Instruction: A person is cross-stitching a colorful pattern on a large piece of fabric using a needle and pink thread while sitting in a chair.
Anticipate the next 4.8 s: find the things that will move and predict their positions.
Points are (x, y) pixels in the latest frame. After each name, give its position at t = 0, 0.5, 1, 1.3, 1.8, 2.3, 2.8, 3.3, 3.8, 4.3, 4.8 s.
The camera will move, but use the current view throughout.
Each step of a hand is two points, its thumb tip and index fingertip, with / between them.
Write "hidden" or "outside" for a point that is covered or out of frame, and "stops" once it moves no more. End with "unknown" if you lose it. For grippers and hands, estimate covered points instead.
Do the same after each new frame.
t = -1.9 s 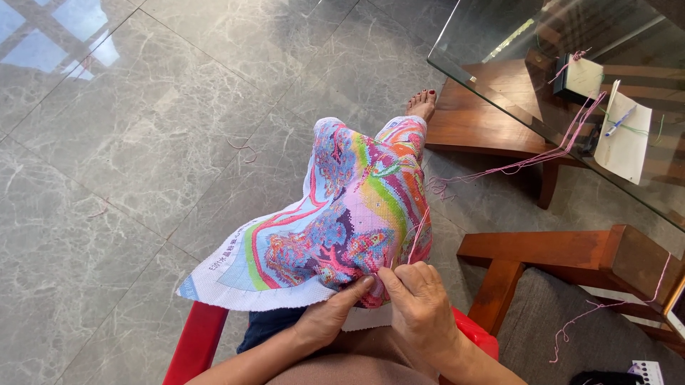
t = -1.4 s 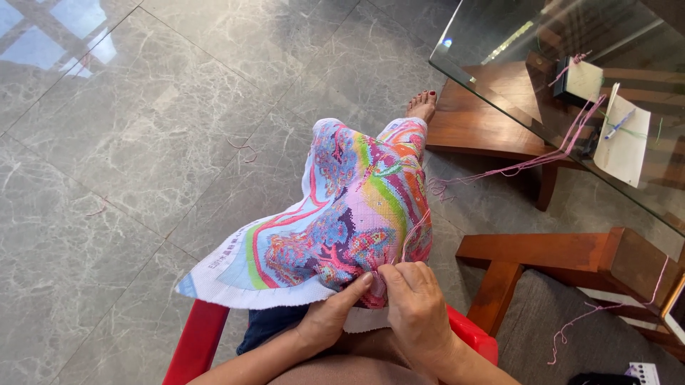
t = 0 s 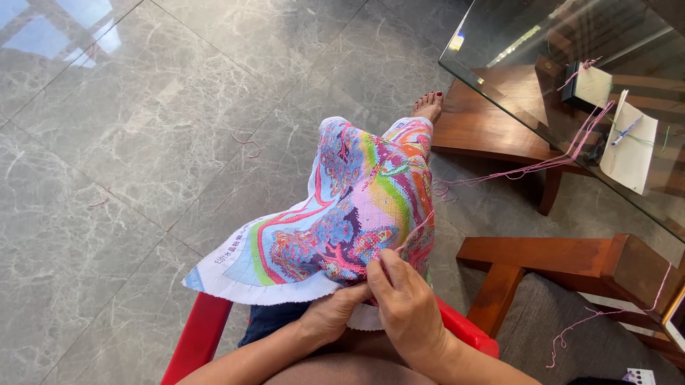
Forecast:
needle with pink thread: (405, 244) (485, 95) (556, 163) (425, 226) (419, 226) (421, 242) (421, 242) (404, 242) (414, 237) (414, 236) (552, 137)
right hand: (384, 270)/(372, 259) (600, 15)/(595, 23) outside (436, 251)/(430, 241) (386, 256)/(387, 259) (392, 280)/(389, 267) (396, 276)/(388, 270) (389, 272)/(385, 266) (381, 272)/(386, 270) (387, 272)/(379, 264) outside/(683, 56)

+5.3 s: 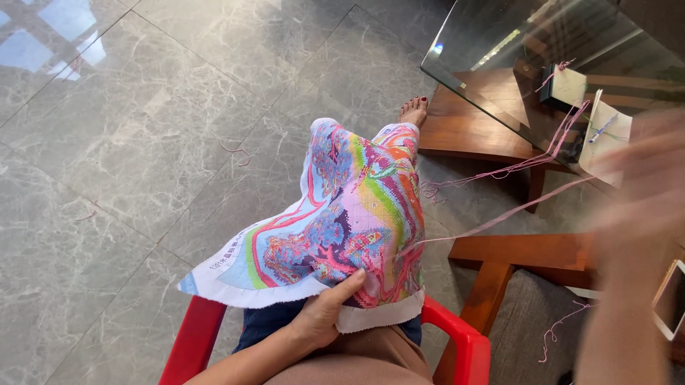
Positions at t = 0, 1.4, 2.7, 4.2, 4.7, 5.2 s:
needle with pink thread: (508, 214) (414, 250) (415, 249) (398, 232) (430, 120) (509, 140)
left hand: (366, 275)/(368, 255) (369, 275)/(377, 270) (380, 269)/(391, 270) (360, 269)/(364, 266) (352, 273)/(363, 260) (350, 270)/(359, 251)
right hand: (554, 217)/(549, 178) (388, 281)/(383, 272) (395, 277)/(394, 272) (364, 265)/(360, 253) (503, 46)/(509, 37) (602, 51)/(570, 61)

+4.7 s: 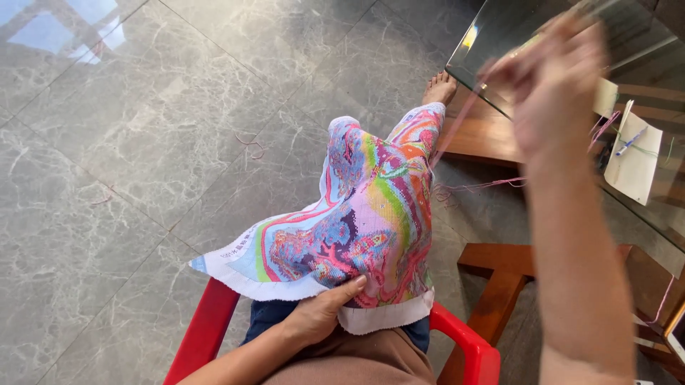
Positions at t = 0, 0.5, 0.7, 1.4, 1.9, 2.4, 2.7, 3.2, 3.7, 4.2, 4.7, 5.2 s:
needle with pink thread: (455, 126) (537, 151) (409, 246) (416, 246) (409, 246) (406, 246) (408, 249) (487, 229) (543, 267) (408, 251) (415, 252) (415, 252)
left hand: (364, 277)/(376, 264) (363, 274)/(372, 255) (364, 270)/(375, 257) (368, 271)/(376, 255) (368, 272)/(381, 261) (370, 271)/(379, 254) (382, 282)/(387, 265) (368, 277)/(365, 250) (375, 278)/(374, 253) (373, 284)/(381, 271) (375, 285)/(383, 264) (376, 284)/(383, 264)
right hand: (539, 53)/(547, 44) (647, 64)/(609, 72) (449, 237)/(438, 234) (389, 278)/(384, 270) (389, 272)/(385, 269) (385, 272)/(382, 269) (381, 278)/(378, 266) outside outside (387, 286)/(382, 278) (394, 277)/(390, 267) (394, 276)/(388, 268)

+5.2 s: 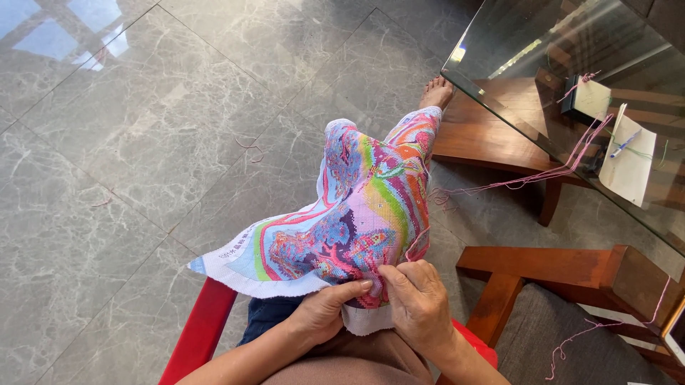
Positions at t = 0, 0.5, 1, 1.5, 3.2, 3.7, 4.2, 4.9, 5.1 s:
needle with pink thread: (409, 250) (410, 250) (384, 262) (381, 263) (401, 249) (398, 237) (540, 198) (413, 244) (413, 244)
left hand: (371, 283)/(378, 264) (373, 284)/(377, 271) (361, 270)/(372, 255) (365, 271)/(377, 264) (374, 280)/(378, 260) (365, 271)/(367, 247) (367, 269)/(363, 240) (365, 270)/(373, 253) (365, 271)/(371, 250)
right hand: (388, 274)/(382, 265) (388, 273)/(381, 264) (383, 263)/(378, 263) (384, 263)/(378, 266) (381, 276)/(376, 265) (514, 201)/(501, 195) outside/(674, 132) (386, 278)/(382, 268) (386, 276)/(382, 268)

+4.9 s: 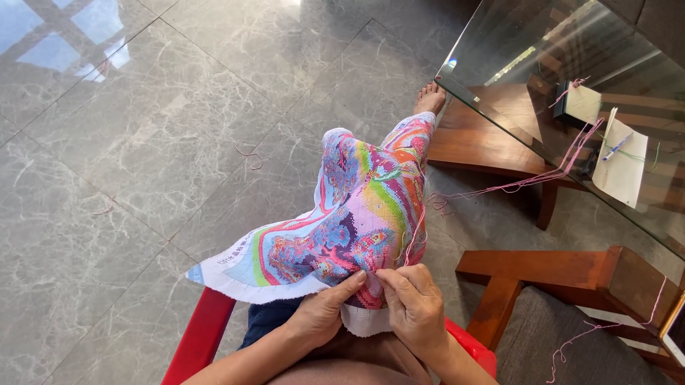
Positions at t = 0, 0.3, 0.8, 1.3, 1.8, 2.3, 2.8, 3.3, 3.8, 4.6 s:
needle with pink thread: (410, 246) (409, 246) (406, 243) (405, 242) (403, 248) (447, 286) (503, 333) (386, 274) (387, 272) (405, 271)
left hand: (363, 272)/(371, 256) (363, 273)/(369, 253) (363, 273)/(368, 258) (364, 274)/(368, 257) (376, 282)/(378, 266) (368, 273)/(365, 247) (374, 283)/(376, 260) (370, 287)/(378, 272) (373, 289)/(378, 273) (386, 265)/(388, 270)

